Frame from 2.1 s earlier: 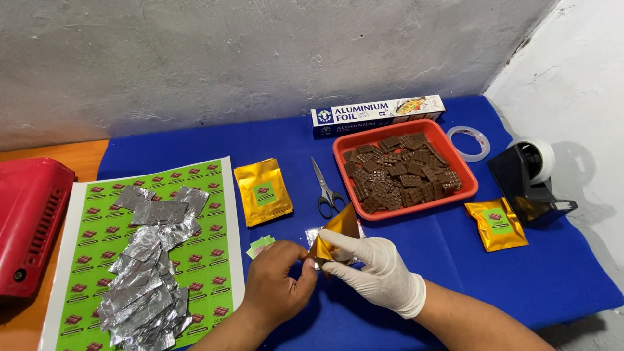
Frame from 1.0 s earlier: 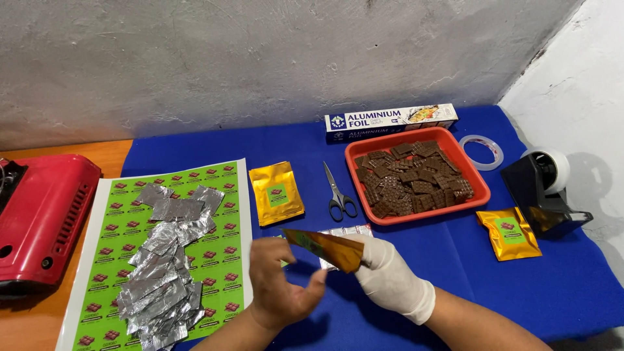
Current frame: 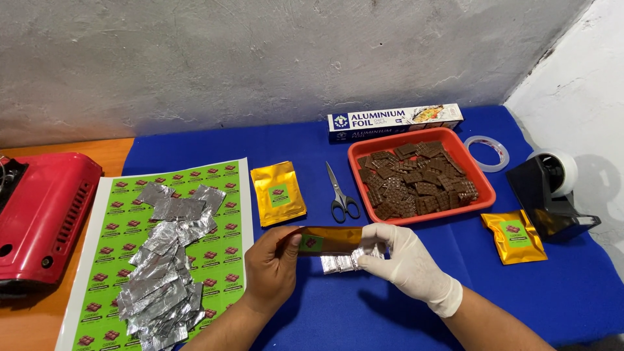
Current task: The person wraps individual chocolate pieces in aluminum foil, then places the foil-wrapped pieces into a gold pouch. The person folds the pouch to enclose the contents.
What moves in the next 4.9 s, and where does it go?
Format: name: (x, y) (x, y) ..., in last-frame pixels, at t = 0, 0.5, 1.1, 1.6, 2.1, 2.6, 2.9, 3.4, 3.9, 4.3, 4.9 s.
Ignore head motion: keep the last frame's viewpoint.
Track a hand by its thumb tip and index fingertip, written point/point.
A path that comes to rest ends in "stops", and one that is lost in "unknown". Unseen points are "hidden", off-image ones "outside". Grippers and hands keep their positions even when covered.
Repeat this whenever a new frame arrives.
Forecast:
gold pouch with green label: (322, 241) (330, 253) (332, 258) (321, 248) (322, 248) (321, 254) (315, 256) (322, 267) (321, 262) stops
foil-wrapped chocolate piece: (360, 257) (360, 257) (360, 257) (360, 257) (360, 257) (360, 257) (360, 257) (371, 253) (370, 261) (347, 244) (341, 252)
left hand: (298, 239)/(301, 230) (302, 244)/(318, 239) (292, 241)/(317, 235) (274, 233)/(302, 229) (338, 280)/(316, 230) (318, 272)/(315, 229) (320, 271)/(312, 229) (319, 288)/(324, 240) (320, 283)/(320, 235) (320, 277)/(312, 228) (332, 284)/(309, 234)
right hand: (359, 260)/(347, 241) (364, 293)/(325, 257) (368, 300)/(319, 256) (355, 285)/(322, 259) (361, 298)/(318, 254) (359, 289)/(313, 257) (379, 229)/(368, 226) (371, 261)/(379, 239) (372, 267)/(389, 260) (351, 250)/(366, 248) (336, 260)/(349, 261)

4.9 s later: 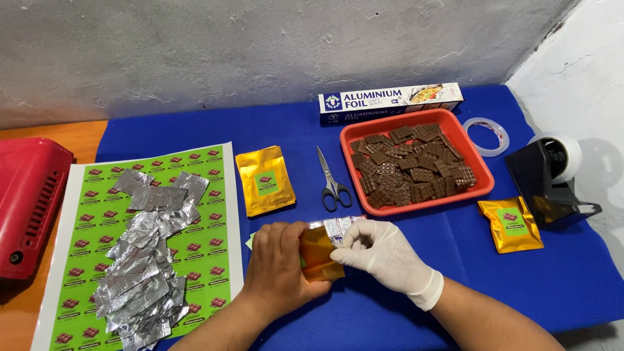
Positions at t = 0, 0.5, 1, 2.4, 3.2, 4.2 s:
gold pouch with green label: (314, 253) (311, 251) (310, 250) (304, 250) stops
left hand: (329, 279)/(304, 229) (295, 240)/(296, 241) (295, 242)/(296, 242) (290, 246)/(291, 246) (284, 243)/(287, 242) (285, 244)/(286, 243)
right hand: (333, 255)/(347, 257) (332, 254)/(330, 252) (337, 250)/(334, 244) (328, 263)/(331, 242) (329, 259)/(325, 249) (331, 258)/(330, 248)

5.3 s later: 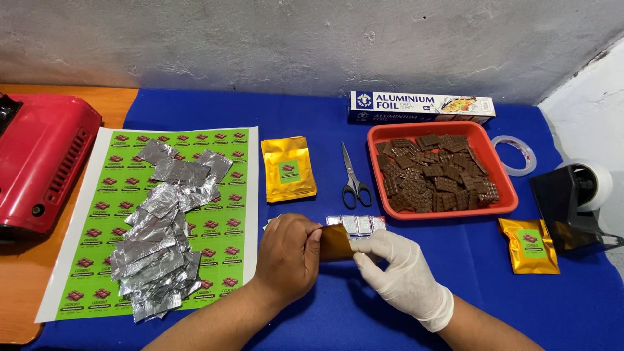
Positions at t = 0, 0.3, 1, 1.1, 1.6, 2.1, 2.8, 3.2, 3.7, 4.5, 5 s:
gold pouch with green label: (330, 243) (333, 240) (334, 236) (343, 221) (345, 217) (346, 222) (329, 215) (332, 224) (332, 222) (333, 225) (369, 295)
foil-wrapped chocolate piece: (357, 251) (357, 251) (357, 251) (357, 251) (357, 251) (357, 251) (357, 251) (389, 256) (390, 257) (388, 269) (396, 253)
left hand: (315, 232)/(316, 232) (316, 243)/(319, 241) (316, 244)/(308, 210) (305, 234)/(287, 186) (331, 229)/(331, 223) (329, 228)/(332, 220) (308, 208)/(317, 204) (313, 213)/(324, 211) (312, 209)/(322, 213) (314, 209)/(322, 214) (354, 278)/(359, 273)
right hand: (357, 255)/(345, 248) (354, 257)/(354, 243) (372, 241)/(371, 238) (380, 235)/(383, 237) (382, 237)/(384, 240) (379, 238)/(381, 243) (372, 258)/(370, 253) (377, 256)/(379, 251) (377, 258)/(376, 240) (376, 277)/(369, 262) (369, 252)/(363, 234)

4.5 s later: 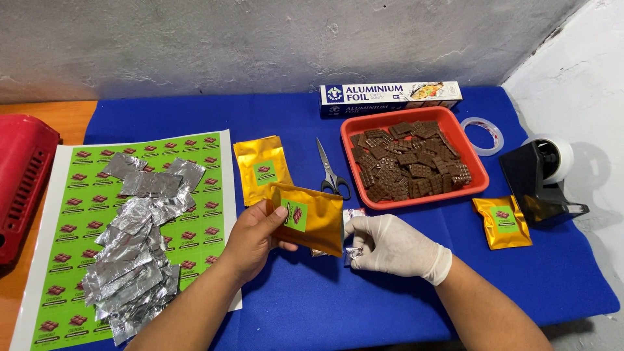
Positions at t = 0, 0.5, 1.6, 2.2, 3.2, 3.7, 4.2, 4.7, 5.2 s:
gold pouch with green label: (306, 218) (343, 282) (350, 269) (345, 264) (305, 213) (305, 212) (323, 224) stops
foil-wrapped chocolate piece: (353, 255) (347, 237) (348, 246) hidden (395, 189) (366, 218) (369, 210) hidden hidden
left hand: (285, 205)/(294, 209) (327, 268)/(333, 263) (333, 265)/(334, 258) (330, 262)/(331, 256) (283, 211)/(290, 205) (283, 210)/(291, 209) (303, 220)/(310, 214) (309, 223)/(317, 215) (309, 225)/(314, 214)
right hand: (353, 265)/(345, 251) (342, 241)/(335, 224) (348, 225)/(323, 238) (342, 246)/(341, 246) (402, 190)/(397, 199) (371, 215)/(375, 221) (367, 218)/(370, 209) (368, 210)/(364, 208) (363, 212)/(366, 202)

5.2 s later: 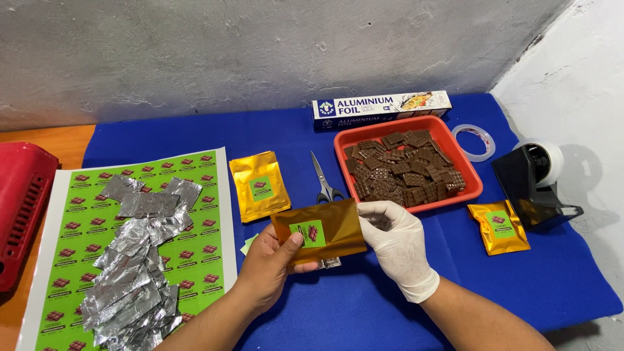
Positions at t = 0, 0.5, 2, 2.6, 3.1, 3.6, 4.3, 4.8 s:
gold pouch with green label: (319, 232) (317, 232) (323, 239) (324, 241) (325, 242) (322, 244) (320, 247) (309, 235)
left hand: (301, 234)/(306, 224) (299, 233)/(304, 222) (306, 242)/(306, 223) (308, 243)/(307, 224) (316, 250)/(314, 230) (315, 248)/(308, 229) (313, 252)/(301, 237) (302, 239)/(292, 219)
right hand: (353, 219)/(356, 209) (352, 226)/(353, 219) (344, 244)/(337, 226) (333, 252)/(323, 234) (335, 246)/(330, 224) (332, 250)/(326, 234) (333, 257)/(327, 236) (343, 251)/(319, 246)

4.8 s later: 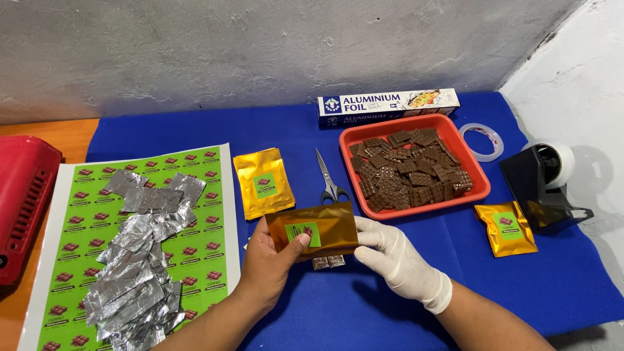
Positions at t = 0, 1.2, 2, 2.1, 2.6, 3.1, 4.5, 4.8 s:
gold pouch with green label: (313, 232) (327, 238) (296, 265) (296, 265) (303, 261) (306, 239) (318, 237) (318, 236)
left hand: (306, 236)/(296, 216) (316, 243)/(315, 229) (281, 246)/(302, 248) (282, 245)/(303, 246) (285, 243)/(301, 245) (288, 230)/(298, 221) (298, 237)/(306, 226) (294, 233)/(297, 222)
right hand: (348, 249)/(323, 243) (342, 261)/(329, 222) (335, 321)/(326, 298) (335, 321)/(330, 298) (339, 324)/(337, 273) (329, 292)/(341, 253) (332, 260)/(319, 233) (334, 259)/(322, 234)

